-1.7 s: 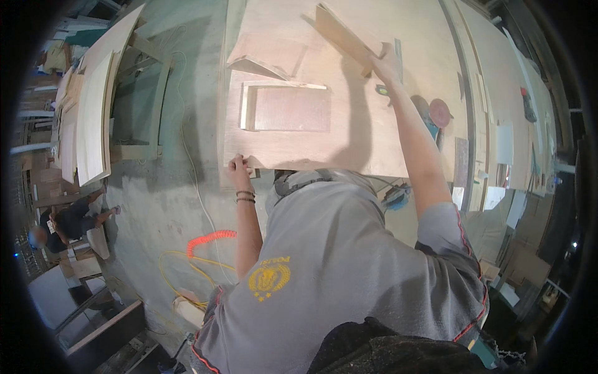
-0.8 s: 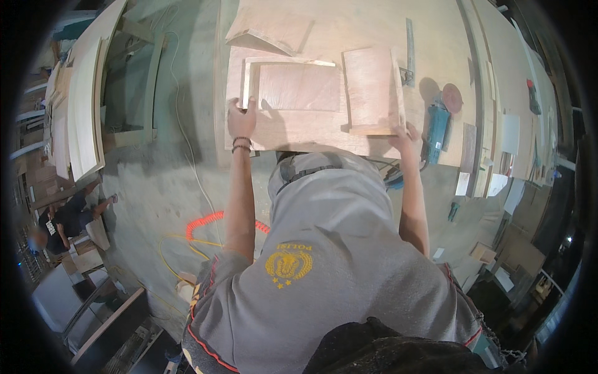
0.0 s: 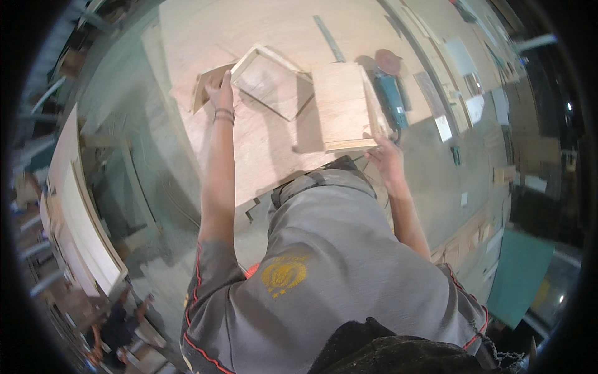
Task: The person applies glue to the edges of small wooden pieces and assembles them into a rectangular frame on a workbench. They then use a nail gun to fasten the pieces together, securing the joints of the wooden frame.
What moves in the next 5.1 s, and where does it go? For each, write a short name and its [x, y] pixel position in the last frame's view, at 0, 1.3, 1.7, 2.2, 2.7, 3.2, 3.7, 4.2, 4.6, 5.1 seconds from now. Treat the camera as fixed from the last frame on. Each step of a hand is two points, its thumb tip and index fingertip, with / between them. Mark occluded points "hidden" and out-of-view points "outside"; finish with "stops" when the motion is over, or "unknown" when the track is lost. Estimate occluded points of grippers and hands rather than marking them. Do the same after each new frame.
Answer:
plywood panel with edge strips: [346, 106] [321, 144] [298, 146] [297, 150] [296, 155] [296, 132] [293, 138] [288, 139] [297, 142] [321, 164]
blue electric planer: [396, 158] [396, 158] [396, 158] [396, 155] [395, 173] [385, 219] [358, 246] [350, 250] [352, 244] [341, 242]
left hand: [235, 76]/[225, 81] [315, 140]/[302, 129] [310, 137]/[293, 132] [307, 133]/[283, 125] [305, 137]/[285, 128] [311, 142]/[305, 128] [300, 163]/[291, 148] [286, 145]/[281, 141] [316, 123]/[311, 115] [343, 143]/[336, 139]
right hand: [383, 139]/[376, 135] [371, 196]/[367, 195] [389, 197]/[389, 199] [386, 160]/[393, 159] [390, 171]/[391, 170] [381, 225]/[382, 219] [373, 253]/[376, 247] [376, 248]/[370, 249] [374, 251]/[365, 249] [360, 254]/[349, 253]

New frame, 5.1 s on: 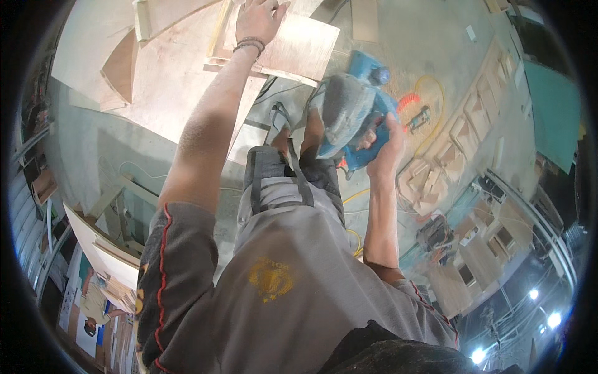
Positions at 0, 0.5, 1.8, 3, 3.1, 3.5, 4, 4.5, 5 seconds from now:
blue electric planer: [355, 110] [312, 103] [319, 77] [325, 67] [332, 56] [326, 77] [313, 68] [342, 45] [310, 78]
right hand: [389, 114]/[376, 121] [346, 118]/[334, 127] [354, 89]/[344, 101] [360, 64]/[349, 78] [370, 45]/[359, 58] [363, 71]/[351, 79] [353, 71]/[342, 83] [383, 34]/[369, 43] [343, 96]/[332, 109]

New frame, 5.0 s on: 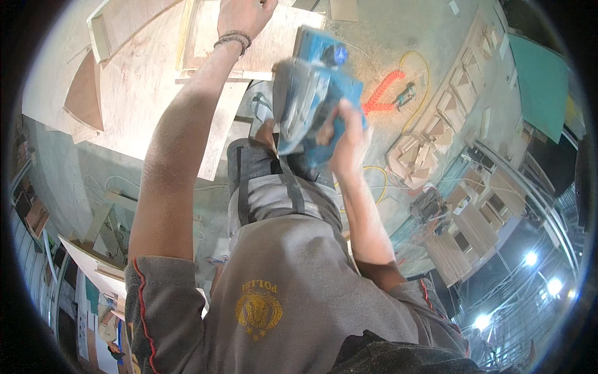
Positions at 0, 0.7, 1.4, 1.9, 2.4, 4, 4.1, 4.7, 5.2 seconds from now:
plywood panel with edge strips: [254, 42] [249, 37] [250, 39] [247, 35] [257, 43] [256, 49] [255, 49] [251, 46] [238, 49]
blue electric planer: [316, 96] [340, 52] [316, 84] [330, 40] [313, 126] [312, 114] [312, 111] [322, 77] [334, 50]
right hand: [344, 101]/[332, 115] [386, 39]/[367, 46] [351, 76]/[338, 92] [374, 11]/[358, 25] [338, 132]/[326, 140] [336, 125]/[325, 136] [337, 122]/[325, 133] [357, 68]/[344, 83] [384, 27]/[364, 35]

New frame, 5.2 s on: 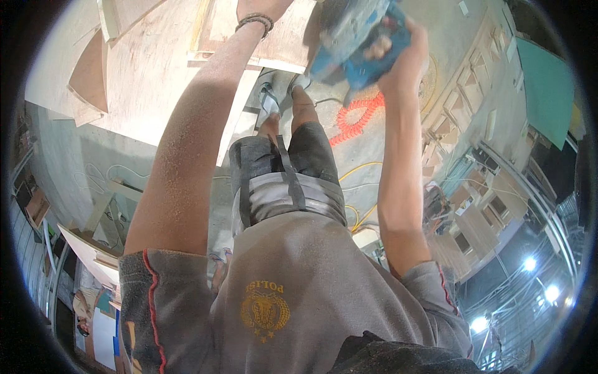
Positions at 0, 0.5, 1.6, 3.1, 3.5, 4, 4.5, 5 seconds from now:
plywood panel with edge strips: [257, 33] [273, 33] [263, 31] [260, 29] [269, 31] [272, 30] [266, 27] [274, 28]
blue electric planer: [357, 39] [327, 96] [360, 30] [342, 40] [362, 49] [330, 90] [337, 59] [372, 36]
right hand: [408, 21]/[388, 26] [353, 110]/[341, 121] [411, 8]/[391, 15] [388, 14]/[372, 25] [414, 40]/[393, 47] [364, 99]/[352, 112] [377, 52]/[364, 68] [421, 21]/[402, 26]

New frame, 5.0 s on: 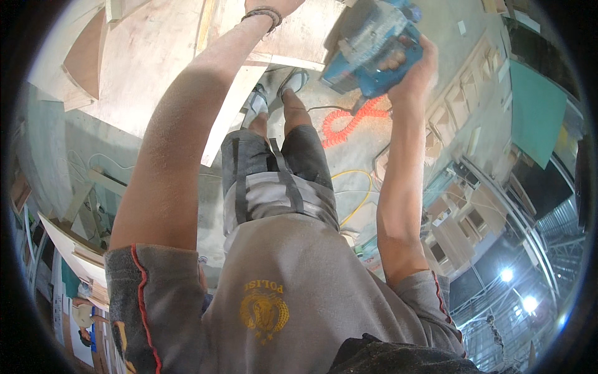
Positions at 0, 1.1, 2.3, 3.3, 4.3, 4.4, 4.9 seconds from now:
plywood panel with edge strips: [271, 30] [243, 45] [240, 45] [248, 49] [240, 48] [248, 47] [238, 47]
blue electric planer: [372, 47] [308, 103] [306, 99] [293, 121] [313, 100] [298, 118] [300, 97]
left hand: outside [280, 4]/[265, 12] [285, 4]/[272, 12] [285, 5]/[273, 10] stops
right hand: [423, 37]/[403, 40] [331, 112]/[319, 125] [338, 104]/[323, 119] [323, 139]/[307, 148] [356, 107]/[341, 111] [329, 136]/[316, 143] [338, 99]/[324, 111]

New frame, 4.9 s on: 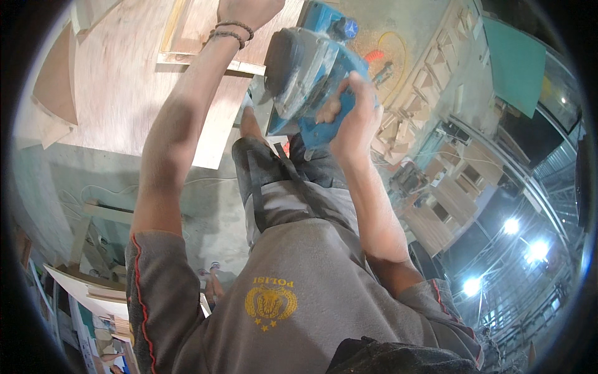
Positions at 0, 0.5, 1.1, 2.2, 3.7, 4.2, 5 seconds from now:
plywood panel with edge strips: [232, 34] [239, 36] [244, 35] [248, 43] [230, 39] [246, 44] [239, 38]
blue electric planer: [314, 77] [350, 43] [306, 108] [359, 89] [327, 58] [366, 92] [321, 87]
right hand: [355, 76]/[340, 89] [405, 30]/[380, 33] [333, 122]/[322, 134] [410, 91]/[390, 94] [380, 39]/[364, 49] [412, 94]/[394, 97] [364, 92]/[346, 104]

